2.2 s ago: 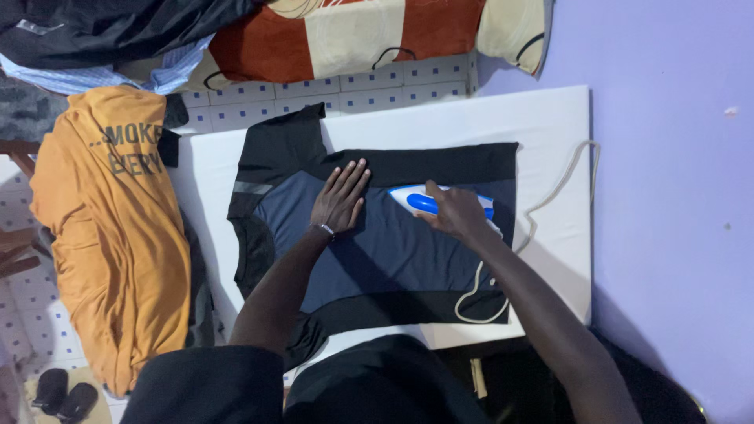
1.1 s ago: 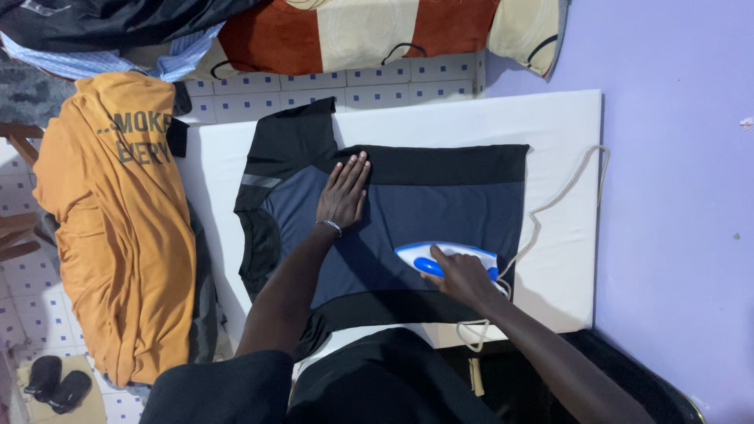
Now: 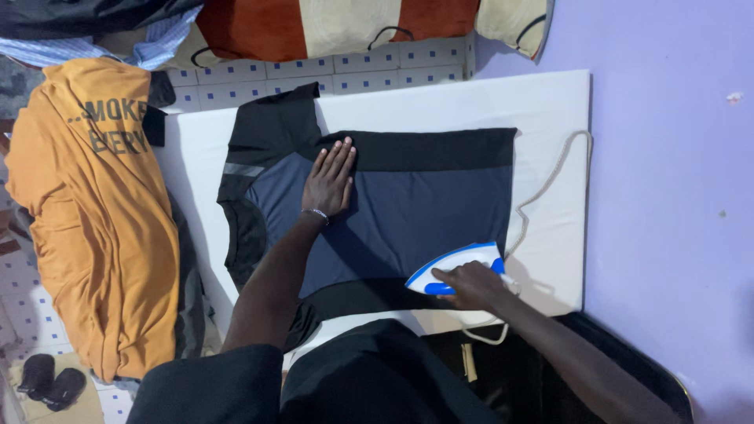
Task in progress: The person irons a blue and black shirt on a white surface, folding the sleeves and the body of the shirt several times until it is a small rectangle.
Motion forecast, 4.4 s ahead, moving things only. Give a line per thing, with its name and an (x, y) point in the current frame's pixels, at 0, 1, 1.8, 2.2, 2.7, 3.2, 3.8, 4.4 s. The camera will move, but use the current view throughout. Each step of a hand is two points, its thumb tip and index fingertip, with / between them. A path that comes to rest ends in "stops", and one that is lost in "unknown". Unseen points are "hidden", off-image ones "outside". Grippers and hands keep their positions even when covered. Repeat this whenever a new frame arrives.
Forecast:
blue and white iron: (459, 272) (471, 289) (468, 264) (478, 277) (486, 282) (505, 260) (568, 156) (575, 149)
left hand: (350, 180)/(352, 147) (380, 254)/(387, 226) (347, 279)/(355, 252) (335, 280)/(341, 254) (328, 279)/(331, 251) (321, 281)/(314, 252) (306, 272)/(300, 250) (302, 274)/(297, 252)
right hand: (443, 302)/(435, 272) (449, 308)/(450, 278) (445, 275)/(452, 245) (457, 293)/(459, 262) (469, 300)/(470, 269) (517, 266)/(512, 252) (579, 168)/(598, 152) (583, 148)/(598, 133)

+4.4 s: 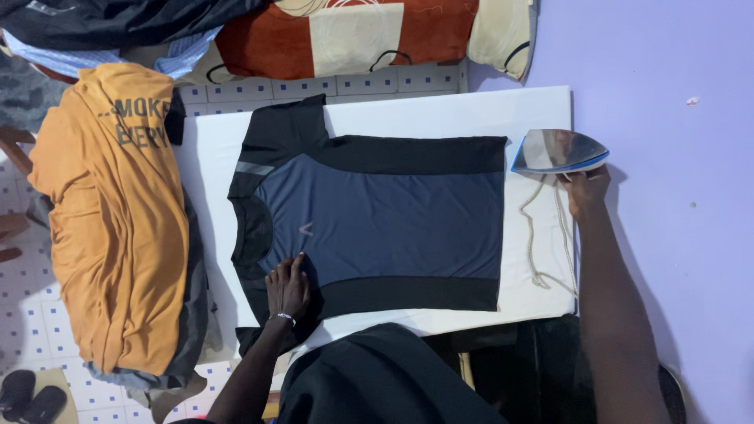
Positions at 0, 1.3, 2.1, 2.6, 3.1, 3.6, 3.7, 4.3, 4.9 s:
blue and black long-sleeved shirt: (370, 225) (370, 225) (363, 235) (347, 250) (357, 246) (364, 238) (363, 236) (368, 218) (371, 216)
left hand: (303, 276)/(299, 254) (297, 305)/(287, 279) (254, 353)/(259, 326) (268, 343)/(262, 316) (289, 313)/(292, 281) (284, 292)/(285, 284) (281, 288)/(282, 282) (269, 272)/(269, 267) (327, 304)/(320, 294)
right hand: (566, 156)/(578, 143) (367, 290)/(358, 277) (311, 334)/(302, 312) (258, 372)/(247, 325) (317, 325)/(315, 312) (364, 315)/(386, 279) (378, 307)/(404, 273) (441, 232)/(452, 223) (482, 190)/(491, 189)

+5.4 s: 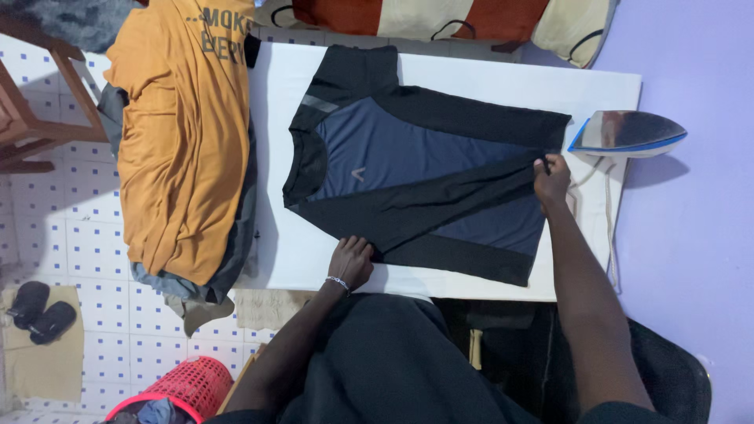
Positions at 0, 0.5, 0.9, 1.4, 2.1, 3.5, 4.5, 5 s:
left hand: (366, 258)/(366, 253) (359, 229)/(354, 218) (333, 205)/(327, 201) (345, 216)/(340, 200) (373, 226)/(350, 196) (405, 237)/(410, 226) (454, 199)/(458, 164) (459, 210)/(470, 189)
right hand: (535, 158)/(543, 154) (527, 156)/(537, 153) (537, 149)/(540, 145) (537, 145)/(542, 141) (447, 189)/(451, 168) (502, 178)/(506, 157) (492, 204)/(498, 192) (517, 194)/(518, 180)

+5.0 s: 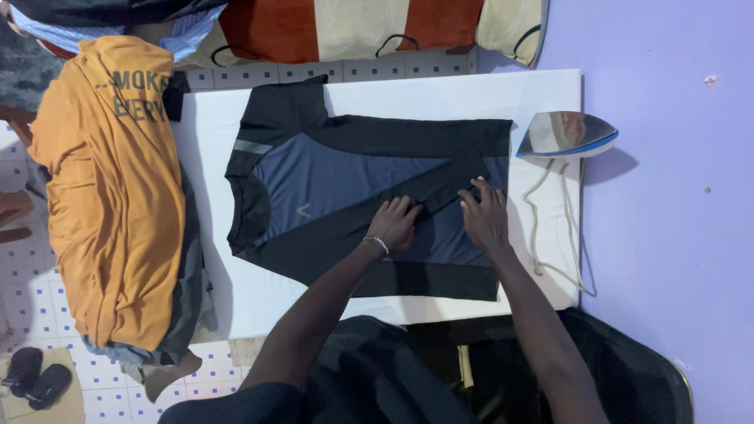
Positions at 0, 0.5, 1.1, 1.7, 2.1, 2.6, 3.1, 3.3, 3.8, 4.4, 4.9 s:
blue and white iron: (565, 135) (565, 135) (565, 135) (565, 135) (565, 135) (561, 141) (511, 138) (453, 176) (404, 198) (410, 189) (402, 199)
left hand: (409, 227)/(418, 204) (409, 231)/(401, 202) (420, 243)/(427, 213) (394, 232)/(398, 204) (391, 237)/(387, 200) (355, 245)/(349, 217) (326, 256)/(311, 231) stops
right hand: (462, 203)/(462, 190) (458, 190)/(461, 177) (436, 165)/(444, 162) (452, 186)/(460, 161) (455, 192)/(471, 167) (585, 155)/(630, 137) (525, 149)/(541, 125) (469, 190)/(455, 167) (398, 216)/(390, 193) (404, 215)/(402, 185) (393, 227)/(399, 198)

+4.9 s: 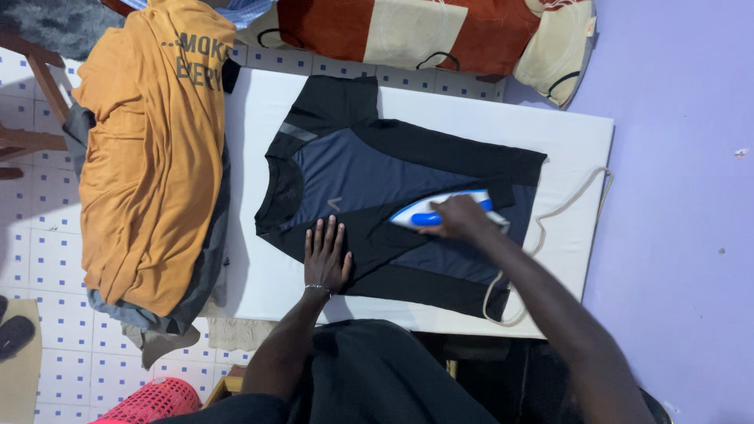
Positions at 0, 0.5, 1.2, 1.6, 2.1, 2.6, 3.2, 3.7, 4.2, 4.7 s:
blue and white iron: (443, 212) (497, 188) (407, 217) (420, 214) (408, 243) (397, 251) (389, 264) (452, 225) (528, 208) (596, 210)
left hand: (349, 253)/(340, 223) (349, 253)/(341, 222) (349, 253)/(339, 221) (350, 254)/(337, 221) (345, 252)/(332, 222) (323, 255)/(309, 227) (318, 256)/(308, 227) (347, 257)/(345, 225) (357, 261)/(368, 231) (359, 262)/(368, 230)
right hand: (423, 236)/(431, 209) (480, 206)/(493, 182) (384, 238)/(402, 218) (400, 236)/(411, 215) (392, 270)/(403, 250) (379, 279)/(391, 258) (372, 291)/(383, 268) (426, 236)/(446, 213) (513, 203)/(532, 197) (606, 218)/(613, 213)

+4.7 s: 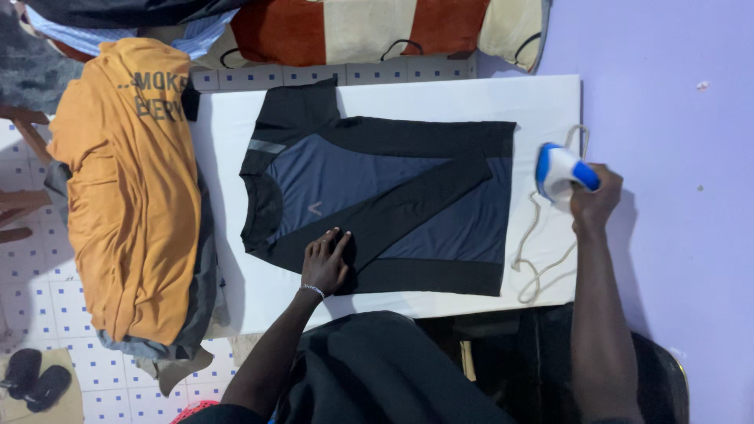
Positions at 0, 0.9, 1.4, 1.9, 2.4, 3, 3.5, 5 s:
blue and white iron: (563, 174) (566, 150) (561, 158) stops
blue and black long-sleeved shirt: (379, 206) (379, 206) (379, 206) (379, 206) (383, 216) (374, 221) (386, 219) (382, 212)
left hand: (344, 265)/(347, 233) (343, 266)/(347, 233) (335, 247)/(332, 228) (283, 150)/(288, 141) (282, 151)/(289, 138) (263, 154)/(296, 148) (266, 141)/(296, 152) (275, 159)/(264, 156)
right hand: (578, 180)/(583, 174) (571, 159)/(588, 142) (482, 195)/(487, 202) (362, 142)/(368, 130) (314, 87)/(318, 91) (340, 170)/(327, 174) (314, 245)/(318, 210) (459, 264)/(468, 260)

